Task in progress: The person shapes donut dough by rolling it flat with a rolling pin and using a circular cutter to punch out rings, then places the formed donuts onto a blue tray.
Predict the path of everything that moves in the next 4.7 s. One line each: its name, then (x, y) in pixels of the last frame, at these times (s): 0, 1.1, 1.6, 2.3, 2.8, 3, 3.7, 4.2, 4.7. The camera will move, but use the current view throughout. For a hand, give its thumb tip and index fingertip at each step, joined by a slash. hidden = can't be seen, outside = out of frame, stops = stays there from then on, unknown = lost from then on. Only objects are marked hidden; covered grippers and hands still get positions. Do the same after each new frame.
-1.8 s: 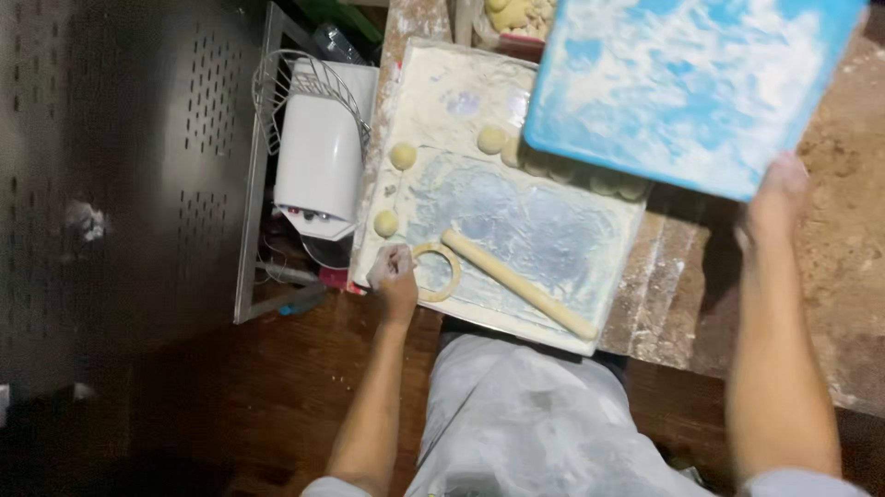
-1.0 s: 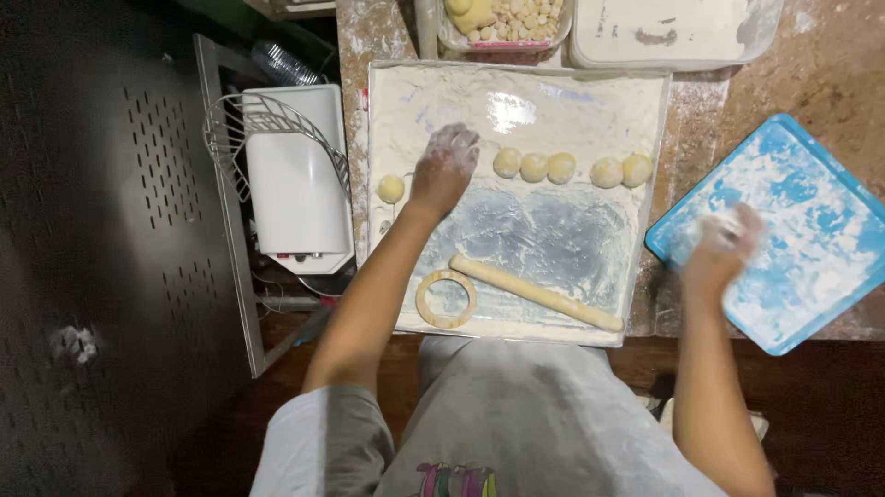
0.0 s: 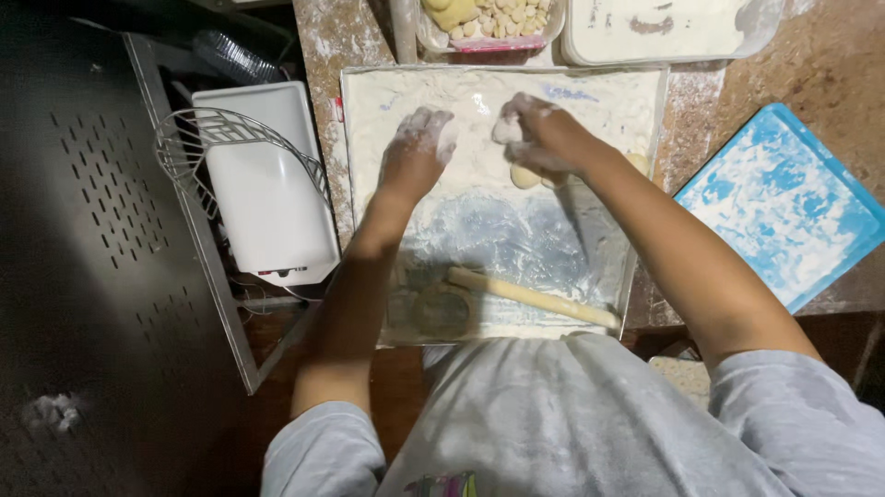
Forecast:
pale dough piece: hidden hidden (469, 225) (469, 225) (469, 225) (469, 225) (469, 225) (473, 244) (477, 263)
pale dough piece: (505, 131) (543, 235) (545, 236) (555, 230) (578, 236) (578, 236) (578, 236) (578, 236) (573, 248)
pale dough piece: (526, 174) (540, 174) (504, 164) (514, 164) (533, 240) (524, 255) (534, 255) (533, 252) (531, 260)
left hand: (450, 144)/(451, 118) (542, 187)/(540, 157) (504, 157)/(501, 136) (519, 171)/(522, 149) (510, 298)/(508, 269) (509, 346)/(513, 318) (494, 324)/(482, 277) (503, 269)/(505, 249) (523, 278)/(536, 256)
right hand: (509, 157)/(505, 123) (548, 192)/(547, 161) (558, 233)/(554, 210) (562, 256)/(556, 241) (539, 269)/(529, 241) (532, 268)/(528, 251) (538, 274)/(532, 251) (535, 276)/(530, 240) (575, 276)/(570, 244)

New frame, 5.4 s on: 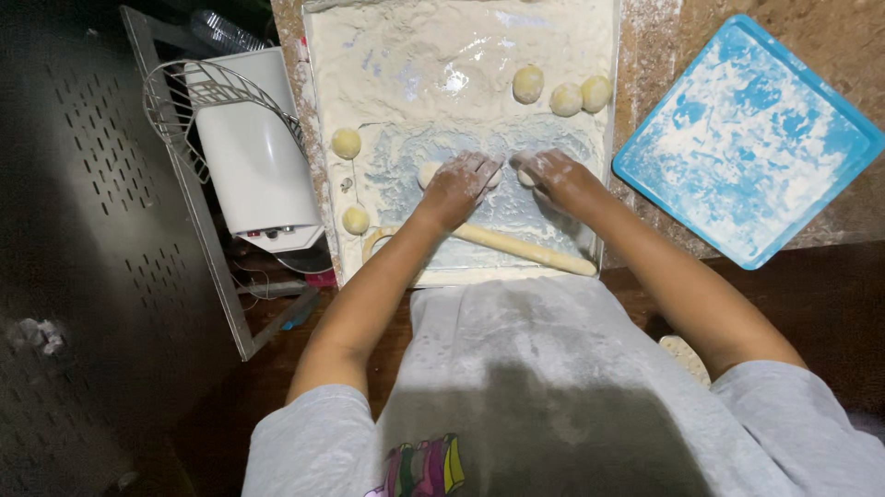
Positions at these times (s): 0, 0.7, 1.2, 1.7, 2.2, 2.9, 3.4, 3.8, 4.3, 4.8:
wooden rolling pin: (520, 248) (520, 248) (496, 241) (488, 180) (495, 160) (494, 116) (496, 187) (502, 186) (497, 242) (497, 242)
pale dough piece: (431, 175) (440, 178) (443, 179) hidden hidden (444, 143) (446, 159) (442, 151) (439, 174) (436, 170)
pale dough piece: (530, 173) (531, 172) (533, 174) hidden hidden (533, 142) (537, 163) (536, 153) (529, 157) (521, 161)
pale dough piece: (489, 174) (485, 175) (485, 175) (487, 163) (489, 150) (488, 140) (491, 158) (489, 150) (481, 165) (485, 161)
left hand: (492, 184)/(498, 164) (445, 195)/(456, 164) (453, 252)/(453, 228) (451, 169)/(434, 167) (462, 154)/(447, 113) (473, 81)/(426, 42) (484, 174)/(441, 118) (478, 206)/(451, 149) (432, 172)/(427, 163) (453, 166)/(443, 136)
right hand: (533, 186)/(522, 161) (536, 198)/(536, 151) (531, 268)/(534, 239) (524, 162)/(533, 146) (528, 156)/(537, 115) unknown

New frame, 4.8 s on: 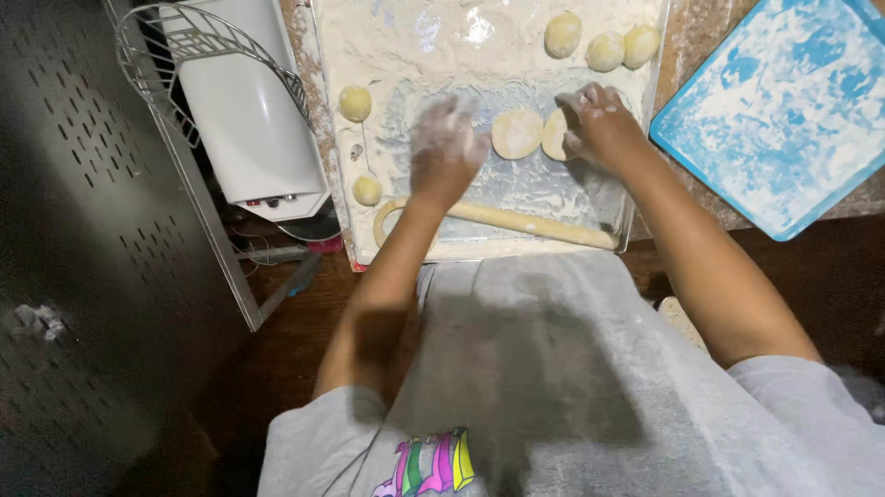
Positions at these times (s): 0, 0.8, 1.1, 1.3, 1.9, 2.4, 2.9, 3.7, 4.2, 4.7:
wooden rolling pin: (528, 224) (530, 223) (521, 156) (525, 133) (522, 164) (513, 200) (518, 236) (517, 237) (521, 224) (521, 224)
cream ring cutter: (402, 226) (402, 226) (402, 226) (402, 226) (402, 226) (402, 226) (414, 189) (451, 146) (452, 104) (443, 156)
pale dough piece: (460, 142) (455, 137) (455, 137) (455, 137) (455, 135) (455, 142) (455, 142) (458, 143) (460, 99) (445, 156)
pale dough piece: (560, 134) (580, 137) (580, 137) (578, 126) (570, 145) (576, 137) stops
pale dough piece: (517, 134) (517, 134) (517, 134) (524, 129) (531, 136) (541, 128) stops
left hand: (482, 139)/(472, 104) (481, 221)/(482, 208) (477, 173)/(476, 145) (504, 153)/(478, 85) (508, 176)/(472, 105) (456, 252)/(425, 207) (458, 209)/(406, 165) (478, 138)/(427, 103) (485, 137)/(440, 97) (484, 131)/(436, 95)
right hand: (569, 138)/(561, 105) (572, 214)/(571, 181) (562, 172)/(566, 132) (551, 143)/(593, 78) (547, 186)/(593, 126) (561, 232)/(580, 187) (571, 238)/(572, 219) (573, 229)/(585, 214) (573, 221)/(579, 206) (578, 225)/(594, 217)

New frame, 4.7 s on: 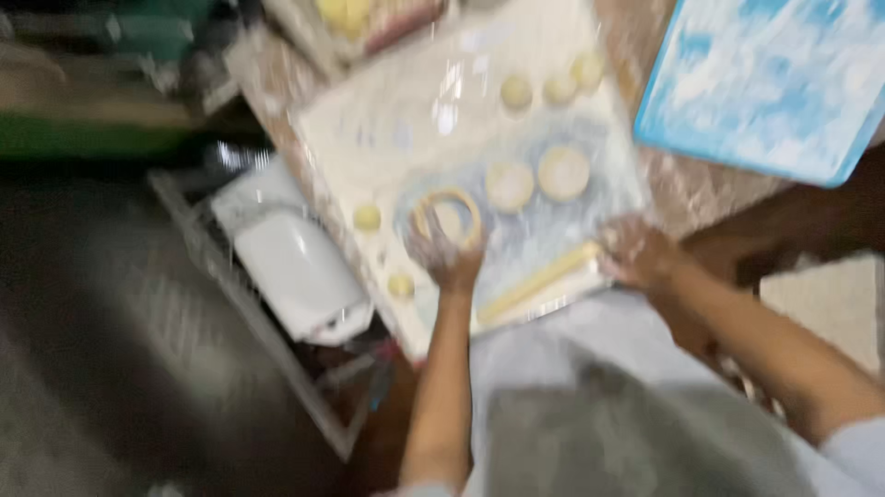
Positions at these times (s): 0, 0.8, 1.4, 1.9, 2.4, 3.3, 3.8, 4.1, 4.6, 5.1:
cream ring cutter: (447, 221) (489, 153) (503, 158) (606, 134) (571, 117) (543, 158) (489, 154) (521, 160) (456, 201) (459, 196)
pale dough piece: (447, 221) (405, 199) (405, 199) (405, 199) (405, 199) (405, 199) (405, 199) (405, 199) (450, 198) (458, 194)
pale dough piece: (563, 173) (563, 173) (563, 173) (578, 143) (550, 117) (567, 130) stops
pale dough piece: (509, 185) (505, 148) (521, 147) (506, 142) (506, 142) (506, 142) (491, 151) (526, 156) (509, 153) (509, 153)
left hand: (469, 188)/(414, 178) (527, 194)/(487, 162) (533, 202)/(492, 170) (628, 170)/(605, 119) (608, 170)/(579, 127) (581, 175)/(538, 152) (532, 167)/(480, 140) (557, 187)/(506, 157) (499, 201)/(438, 188) (501, 200)/(452, 179)
right hand: (594, 236)/(606, 222) (590, 262)/(590, 237) (586, 264)/(590, 247) (611, 239)/(621, 225) (613, 219)/(617, 230) (594, 256)/(602, 227) (607, 229)/(613, 212) (597, 243)/(604, 220) stops

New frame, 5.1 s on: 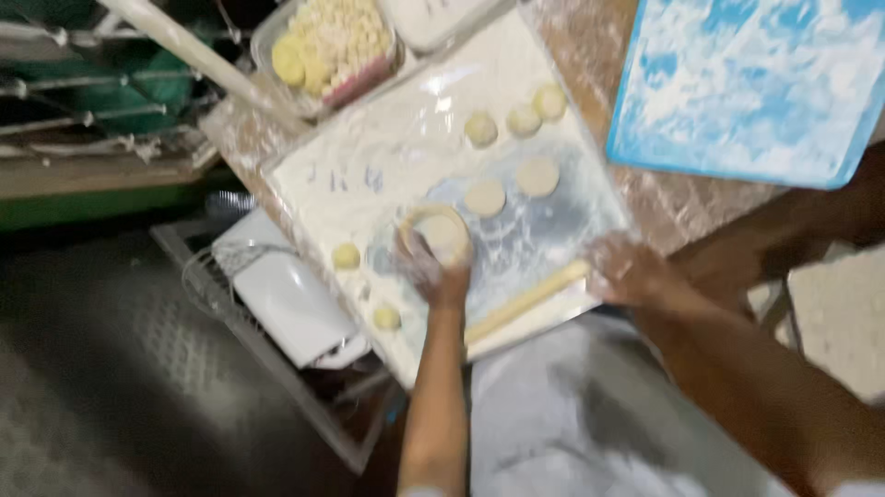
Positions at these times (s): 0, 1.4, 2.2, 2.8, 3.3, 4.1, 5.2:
cream ring cutter: (434, 237) (433, 319) stops
small metal hole cutter: (365, 293) (422, 258) (432, 254) (487, 191) (546, 170) (522, 211) (545, 223)
pale dough piece: (536, 175) (536, 175) (536, 175) (536, 175) (536, 175) (533, 167) (680, 48)
pale dough piece: (484, 196) (484, 196) (484, 196) (484, 196) (484, 196) (484, 196) (462, 224)
left hand: (472, 242)/(418, 226) (408, 259)/(417, 252) (425, 257)/(435, 251) (492, 186)/(501, 184) (552, 161)/(560, 159) (532, 217)/(538, 198) (467, 222)/(465, 202)
right hand: (578, 274)/(587, 253) (462, 317)/(460, 299) (534, 269)/(532, 257) (569, 253)/(578, 252) (597, 260)/(610, 258) (544, 176)/(558, 144) (699, 36)/(696, 13)

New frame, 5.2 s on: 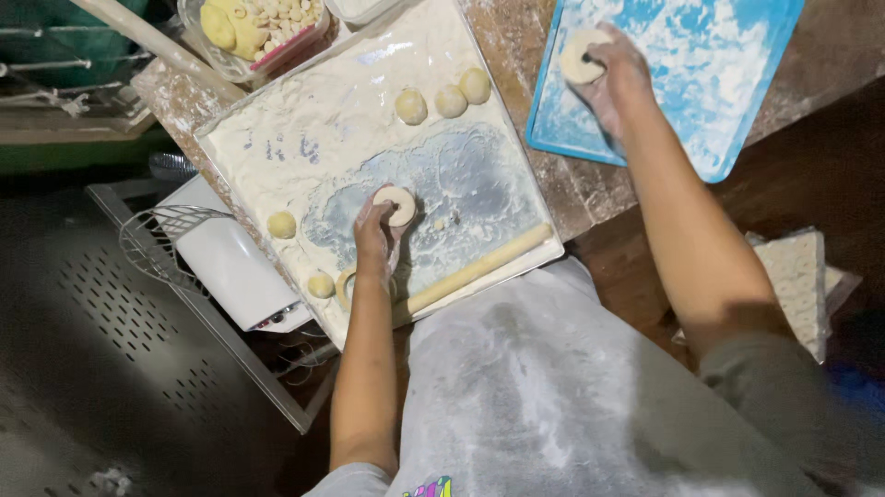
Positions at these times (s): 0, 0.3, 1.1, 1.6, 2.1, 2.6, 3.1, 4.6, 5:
pale dough piece: (371, 223) (371, 223) (371, 223) (375, 226) (382, 232) (345, 253) (350, 228) (540, 124) (540, 124)
pale dough piece: (585, 57) (594, 11) outside stops
pale dough piece: (394, 206) (439, 210) (590, 52) (583, 57) stops
yellow dough ball: (451, 101) (451, 101) (451, 101) (451, 101) (451, 101) (451, 101) hidden (445, 107) (385, 114)
small dough scraps: (438, 225) (438, 225) (438, 225) (438, 225) (440, 228) (369, 239) hidden hidden hidden
left hand: (391, 206)/(391, 187) (443, 194)/(439, 180) (566, 78)/(549, 66) (379, 228)/(350, 212) (368, 235)/(349, 229) (306, 269)/(307, 244) (297, 242)/(307, 217) (398, 133)/(376, 118) (321, 155)/(317, 146)
right hand: (586, 51)/(590, 28) (592, 22)/outside (616, 40)/outside (543, 130)/(526, 109) (437, 238)/(437, 237) (347, 256)/(342, 245) (233, 82)/(245, 79) (446, 130)/(431, 102) (354, 119)/(352, 110)

